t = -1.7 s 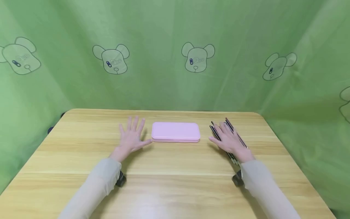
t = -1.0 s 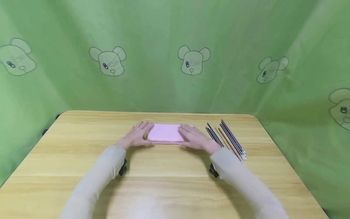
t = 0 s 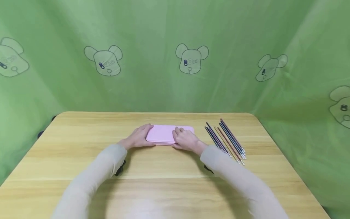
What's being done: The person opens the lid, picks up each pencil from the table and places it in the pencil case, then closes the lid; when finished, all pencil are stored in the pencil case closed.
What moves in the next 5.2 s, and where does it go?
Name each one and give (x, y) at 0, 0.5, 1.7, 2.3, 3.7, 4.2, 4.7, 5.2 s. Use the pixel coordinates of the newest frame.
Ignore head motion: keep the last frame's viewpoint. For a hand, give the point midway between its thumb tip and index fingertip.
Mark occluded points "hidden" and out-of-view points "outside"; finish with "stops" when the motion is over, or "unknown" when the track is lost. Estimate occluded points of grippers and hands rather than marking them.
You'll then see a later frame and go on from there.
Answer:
right hand: (181, 137) (179, 137) (196, 130) (202, 117) (200, 129) (204, 126) (216, 135) (217, 138)

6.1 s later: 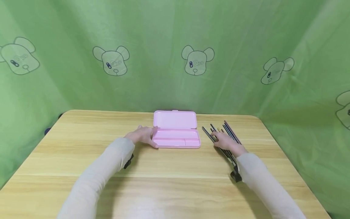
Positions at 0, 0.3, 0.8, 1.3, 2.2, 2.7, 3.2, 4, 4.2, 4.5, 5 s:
dark pencil: (215, 143) (214, 135) (204, 132) (187, 134) (177, 137) hidden hidden hidden hidden hidden hidden
black pencil: hidden hidden hidden (221, 144) (221, 144) (221, 144) (221, 145) (221, 147) (219, 147) (217, 147) (214, 148)
right hand: (220, 138) (220, 132) (210, 131) (195, 133) (184, 134) (191, 133) (208, 133) (222, 141) (221, 141) (220, 141) (218, 145)

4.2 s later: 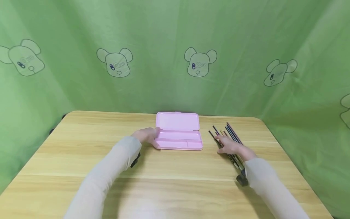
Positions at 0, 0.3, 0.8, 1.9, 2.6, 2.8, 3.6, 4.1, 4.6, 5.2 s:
black pencil: (222, 148) (220, 148) (217, 150) (201, 136) (180, 136) (176, 137) stops
right hand: (223, 143) (222, 143) (220, 147) (208, 134) (189, 135) (185, 135) (185, 135) (192, 134) (205, 134) (223, 134)

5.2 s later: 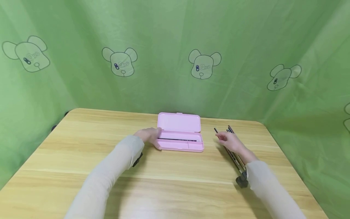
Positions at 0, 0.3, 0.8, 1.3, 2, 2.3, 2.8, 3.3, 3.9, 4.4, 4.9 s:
red pencil: (227, 151) (228, 151) (225, 151) (223, 150) (216, 142) (212, 140) (201, 138) (188, 136) (178, 137) stops
right hand: (225, 137) (228, 142) (229, 146) (226, 147) (224, 141) (220, 140) (210, 138) (198, 136) (188, 136) (187, 136) (190, 133)

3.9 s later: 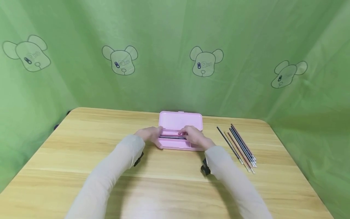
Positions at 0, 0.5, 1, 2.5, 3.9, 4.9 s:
dark blue pencil: (230, 145) (230, 145) (230, 145) (228, 143) (224, 139) (201, 132)
right hand: (189, 135) (189, 135) (192, 132) (232, 139) (232, 139) (210, 133)

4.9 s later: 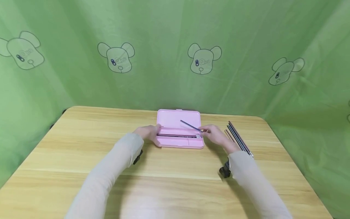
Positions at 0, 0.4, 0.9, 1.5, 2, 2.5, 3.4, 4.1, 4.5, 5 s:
dark blue pencil: (199, 130) (189, 131) (179, 132) (176, 133) stops
yellow pencil: (230, 139) (230, 139) (230, 139) (230, 139) (230, 139) (230, 139) hidden (236, 147) (239, 149) (233, 149)
right hand: (208, 131) (200, 132) (191, 132) (189, 132) (188, 133) (195, 131) (223, 136) (237, 143) (242, 146) (237, 146)

